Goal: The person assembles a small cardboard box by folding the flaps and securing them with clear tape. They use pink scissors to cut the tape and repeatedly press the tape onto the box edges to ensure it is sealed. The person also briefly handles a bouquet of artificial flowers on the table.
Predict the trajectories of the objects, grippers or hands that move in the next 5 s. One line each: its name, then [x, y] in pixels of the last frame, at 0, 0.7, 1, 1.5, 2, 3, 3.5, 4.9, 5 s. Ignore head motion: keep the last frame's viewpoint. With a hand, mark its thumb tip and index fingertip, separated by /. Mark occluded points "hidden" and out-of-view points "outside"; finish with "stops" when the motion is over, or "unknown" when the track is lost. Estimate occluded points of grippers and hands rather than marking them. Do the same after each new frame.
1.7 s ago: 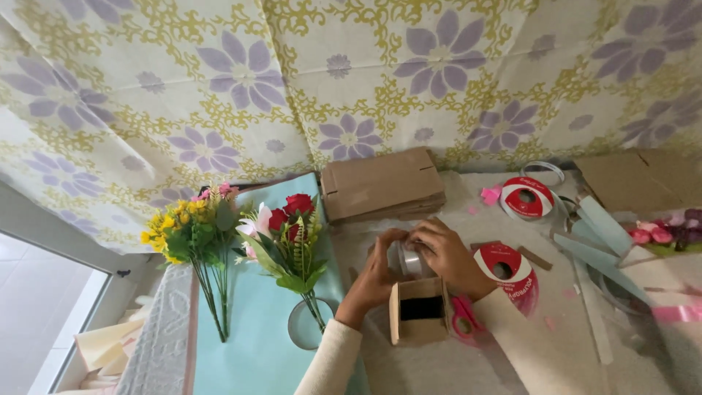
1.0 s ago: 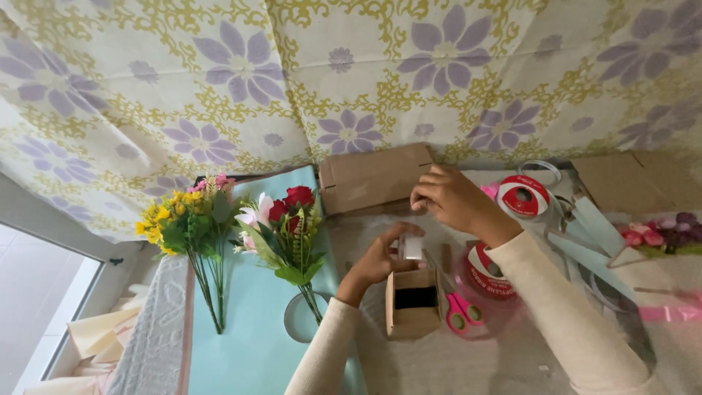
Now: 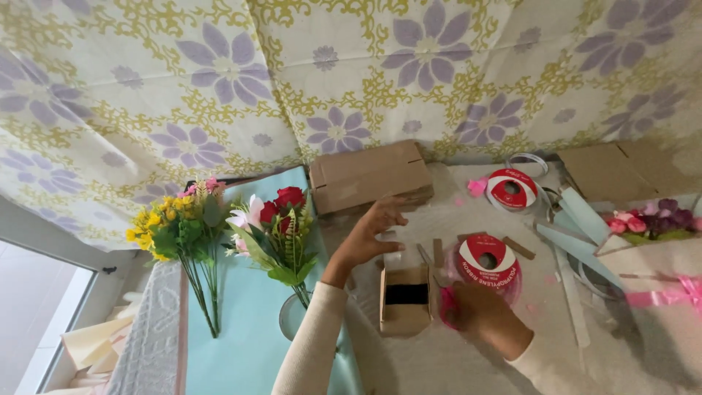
clear tape roll: [393, 251] [389, 253] [389, 256] [387, 254] [388, 254] [385, 274] [392, 254] stops
pink scissors: [444, 296] [470, 249] [446, 246] [431, 229] [433, 227] [432, 229] [425, 243] [412, 240] [410, 241]
left hand: [405, 246]/[402, 220] [401, 250]/[399, 204] [402, 256]/[399, 201] [402, 256]/[401, 212] [402, 249]/[403, 223] [397, 252]/[400, 202] [389, 235]/[376, 181] [391, 218]/[380, 186] [386, 218]/[373, 189]
right hand: [449, 307]/[458, 317] [474, 280]/[463, 257] [450, 282]/[442, 247] [445, 259]/[430, 233] [450, 258]/[434, 237] [444, 259]/[431, 238] [412, 277]/[414, 250] [389, 253]/[394, 243] [387, 252]/[396, 248]

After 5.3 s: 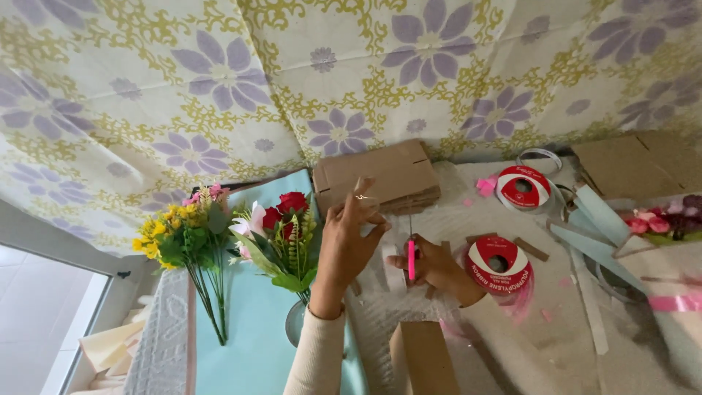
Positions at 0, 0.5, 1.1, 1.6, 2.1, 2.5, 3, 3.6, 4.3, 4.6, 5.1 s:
clear tape roll: [394, 269] [380, 279] [373, 284] [388, 270] [397, 251] [406, 247] stops
pink scissors: [411, 249] [443, 261] [433, 266] [428, 255] [430, 257] [437, 269] [436, 283] stops
strip of clear tape: hidden hidden hidden [363, 182] [364, 198] [370, 197] [345, 198] [353, 204] [378, 219] [384, 220] [392, 233]
left hand: [389, 231]/[369, 181] [391, 233]/[391, 197] [398, 238]/[390, 229] [374, 232]/[340, 170] [374, 263]/[364, 197] [392, 245]/[372, 192] [356, 222]/[346, 189] [354, 231]/[355, 189] [365, 228]/[362, 192] [367, 224]/[359, 193] [384, 236]/[336, 183]
right hand: [387, 264]/[406, 259] [448, 306]/[439, 251] [449, 288]/[434, 262] [437, 292]/[436, 259] [430, 269]/[431, 261] [430, 289]/[434, 270] [443, 266]/[444, 257] [382, 209]/[363, 193] [389, 223]/[394, 221] [392, 227]/[396, 224] [398, 248]/[399, 246]

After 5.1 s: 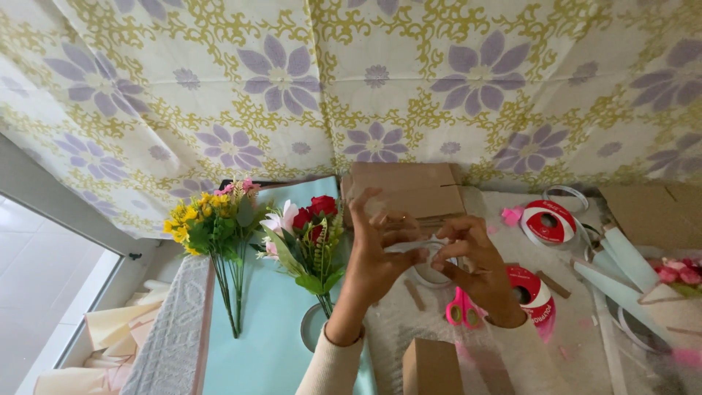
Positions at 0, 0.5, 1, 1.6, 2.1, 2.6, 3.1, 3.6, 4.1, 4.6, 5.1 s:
small cardboard box: [431, 368] [431, 368] [431, 368] [440, 376] [448, 373] [437, 314] [435, 330] [435, 330] [435, 330] [436, 333] [438, 318]
strip of clear tape: [429, 247] [445, 239] [462, 265] [487, 311] [478, 306] [475, 264] [457, 252] [461, 255] [499, 279] [465, 283] [475, 298]
left hand: [421, 249]/[380, 192] [435, 277]/[422, 198] [449, 295]/[423, 215] outside/[443, 381] outside/[463, 389] [430, 347]/[404, 271] [433, 296]/[388, 212] [458, 264]/[429, 208] [424, 302]/[417, 265] [476, 369]/[415, 329] [440, 317]/[419, 289]
right hand: [431, 263]/[434, 261] [450, 242]/[449, 228] [463, 245]/[459, 247] [495, 327]/[501, 307] [484, 312]/[490, 289] [486, 263]/[497, 239] [452, 273]/[471, 227] [468, 269]/[484, 232] [507, 303]/[519, 268] [464, 305]/[484, 261] [467, 318]/[501, 269]

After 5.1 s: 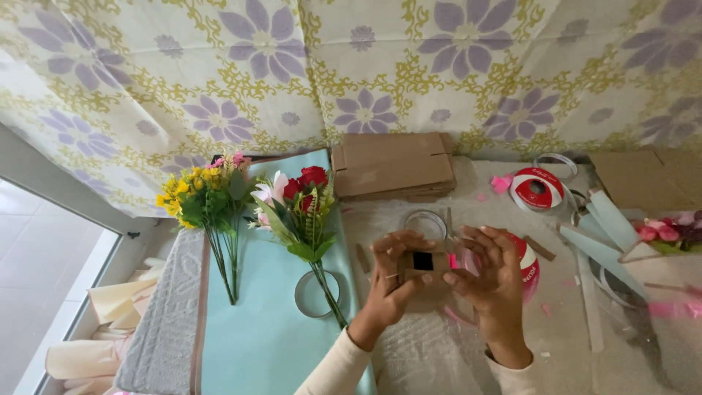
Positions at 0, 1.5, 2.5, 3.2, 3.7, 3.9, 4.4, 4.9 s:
strip of clear tape: [458, 258] [449, 253] [446, 252] [443, 252] [446, 251] [448, 251] [459, 255] [460, 261]
left hand: [424, 276]/[404, 249] [419, 269]/[413, 256] [419, 277]/[427, 248] [421, 277]/[432, 252] stops
right hand: [450, 277]/[484, 230] [457, 246]/[463, 255] [450, 246]/[461, 259] [447, 246]/[459, 258] [448, 249]/[462, 259] [447, 250]/[470, 244] [466, 250]/[480, 241] [474, 282]/[471, 262]

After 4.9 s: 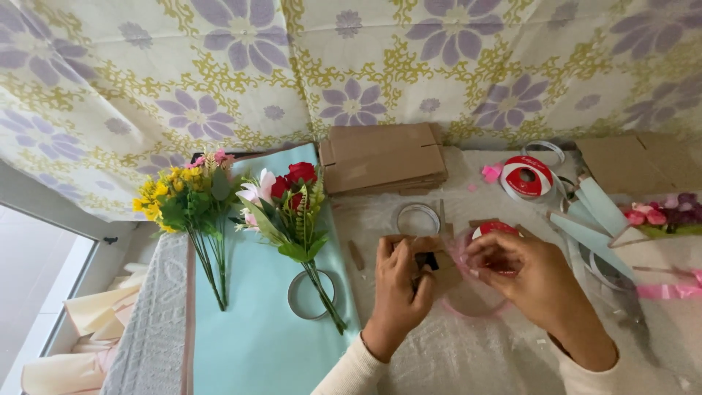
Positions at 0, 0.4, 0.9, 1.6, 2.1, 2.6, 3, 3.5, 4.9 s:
strip of clear tape: [457, 255] [454, 270] [448, 276] [450, 267] [450, 268] [452, 268] [446, 274] hidden hidden
right hand: [472, 275]/[469, 255] [462, 286]/[461, 271] [469, 294]/[456, 282] [475, 266]/[449, 261] [475, 264]/[445, 254] [467, 269]/[453, 263] [447, 287]/[448, 267] [449, 301]/[447, 235] [469, 266]/[436, 230]

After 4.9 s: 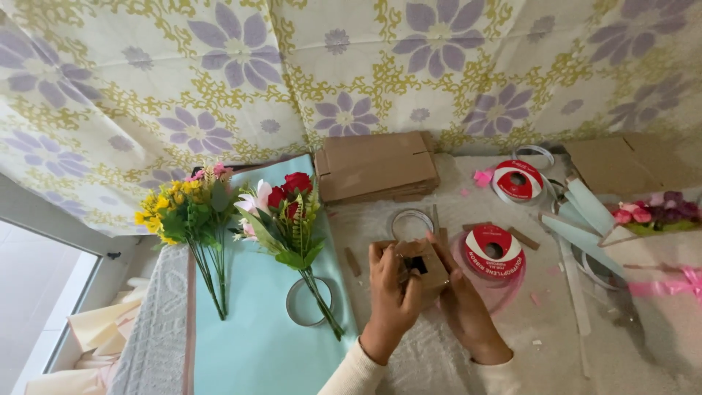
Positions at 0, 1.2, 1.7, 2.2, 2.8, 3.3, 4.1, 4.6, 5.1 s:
small cardboard box: [420, 273] [421, 273] [422, 272] [413, 277] [412, 287] [411, 287] [410, 284] [412, 276] [398, 239]
left hand: [410, 273]/[418, 252] [409, 274]/[421, 247] [410, 274]/[421, 265] [410, 274]/[412, 233] [430, 250]/[428, 239] [424, 254]/[416, 239] [417, 252]/[416, 225] [412, 237]/[410, 224] [403, 255]/[384, 185]
right hand: [459, 269]/[428, 235] [455, 276]/[444, 237] [438, 250]/[419, 244] [432, 253]/[413, 244] [434, 257]/[426, 243] [432, 269]/[426, 241] [432, 254]/[415, 239] [423, 283]/[426, 226] [423, 236]/[409, 206]

